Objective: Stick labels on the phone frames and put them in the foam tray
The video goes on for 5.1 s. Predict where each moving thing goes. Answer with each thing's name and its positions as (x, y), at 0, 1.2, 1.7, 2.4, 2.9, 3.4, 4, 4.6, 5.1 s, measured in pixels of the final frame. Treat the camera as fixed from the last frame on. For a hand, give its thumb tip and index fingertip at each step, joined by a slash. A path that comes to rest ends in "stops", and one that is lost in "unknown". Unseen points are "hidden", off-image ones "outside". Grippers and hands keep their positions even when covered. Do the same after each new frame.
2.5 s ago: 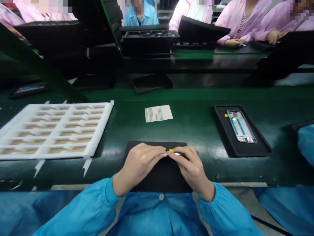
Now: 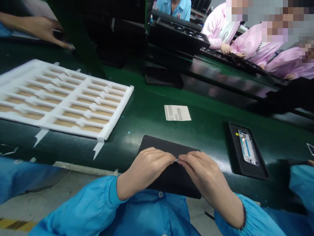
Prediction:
phone frame with blue strips: (176, 160) (98, 109) (88, 96) (22, 55) hidden hidden hidden hidden hidden
phone frame with blue strips: (248, 147) (248, 147) (248, 147) (186, 143) (173, 144) (171, 153) (169, 149) (171, 146) (178, 157)
shallow black tray: (248, 151) (248, 151) (248, 151) (248, 151) (237, 119) (191, 89) stops
left hand: (173, 162)/(175, 162) (96, 106)/(101, 106) (95, 96)/(100, 89) (199, 138)/(196, 135) (179, 130)/(177, 134) (178, 140)/(172, 142) (177, 140)/(170, 140) (183, 142)/(177, 144) (189, 165)/(192, 161)

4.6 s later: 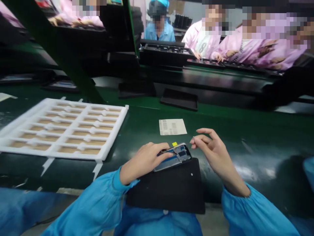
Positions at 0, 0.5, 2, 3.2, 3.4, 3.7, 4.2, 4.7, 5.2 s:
phone frame with blue strips: (171, 158) (188, 174) (162, 150) (167, 173) (166, 173) (167, 174) (167, 178) (125, 164) (87, 126)
left hand: (174, 154)/(171, 156) (183, 177)/(186, 173) (167, 142)/(170, 140) (164, 174)/(167, 170) (162, 175)/(166, 173) (161, 176)/(166, 174) (160, 180)/(166, 178) (114, 155)/(120, 155) (85, 123)/(85, 122)
right hand: (196, 139)/(198, 133) (191, 175)/(186, 169) (172, 126)/(171, 129) (178, 170)/(175, 170) (176, 174)/(173, 173) (175, 175)/(170, 174) (180, 188)/(169, 178) (201, 175)/(197, 169) (227, 155)/(225, 153)

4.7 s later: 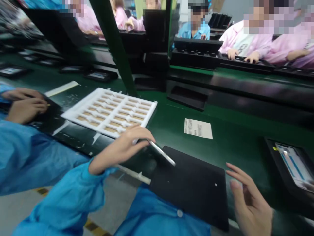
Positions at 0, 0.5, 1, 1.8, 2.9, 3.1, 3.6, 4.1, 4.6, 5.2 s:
phone frame with blue strips: (157, 149) (126, 112) (128, 110) (128, 110) (128, 110) (128, 110) (128, 110) (128, 110) hidden hidden
phone frame with blue strips: (294, 165) (294, 165) (286, 156) (218, 150) (191, 150) (190, 149) (195, 152) (234, 173) (244, 180) (235, 174)
left hand: (150, 140)/(154, 141) (126, 110)/(124, 109) (180, 148)/(185, 144) (207, 142)/(206, 138) (199, 151)/(190, 151) (198, 150)/(191, 151) (199, 150)/(192, 151) (202, 168)/(202, 167) (206, 173)/(209, 173) (206, 171)/(208, 169)
right hand: (232, 182)/(226, 174) (265, 170)/(261, 168) (273, 159)/(289, 160) (255, 163)/(269, 159) (199, 122)/(197, 124) (198, 123)/(199, 125) (220, 112)/(217, 117) (222, 171)/(223, 166) (217, 174)/(222, 177) (221, 177)/(211, 170)

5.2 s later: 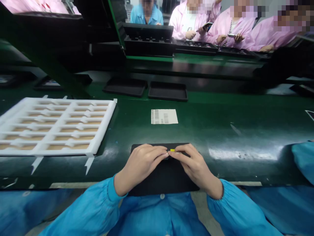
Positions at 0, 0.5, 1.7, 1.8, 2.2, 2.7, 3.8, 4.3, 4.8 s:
phone frame with blue strips: (167, 153) (157, 152) (148, 157) (143, 163) (142, 168) (151, 157) (146, 167) (146, 164) (146, 164)
left hand: (166, 156)/(168, 153) (157, 144)/(164, 143) (143, 150)/(152, 148) (135, 160)/(146, 156) (131, 167)/(143, 162) (145, 156)/(154, 152) (139, 171)/(144, 168) (138, 169)/(144, 167) (138, 168)/(144, 166)
right hand: (180, 156)/(169, 153) (174, 125)/(172, 126) (171, 126)/(171, 128) (169, 131)/(168, 132) (163, 141)/(163, 144) (173, 140)/(171, 138) (161, 159)/(158, 162) (166, 160)/(164, 158) (162, 165)/(152, 168)

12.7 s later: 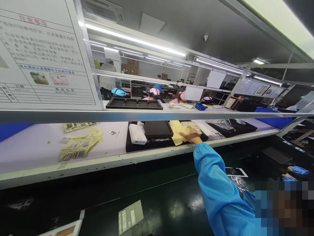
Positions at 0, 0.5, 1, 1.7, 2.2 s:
shallow black tray: (158, 128) (158, 128) (157, 126) (170, 139) outside

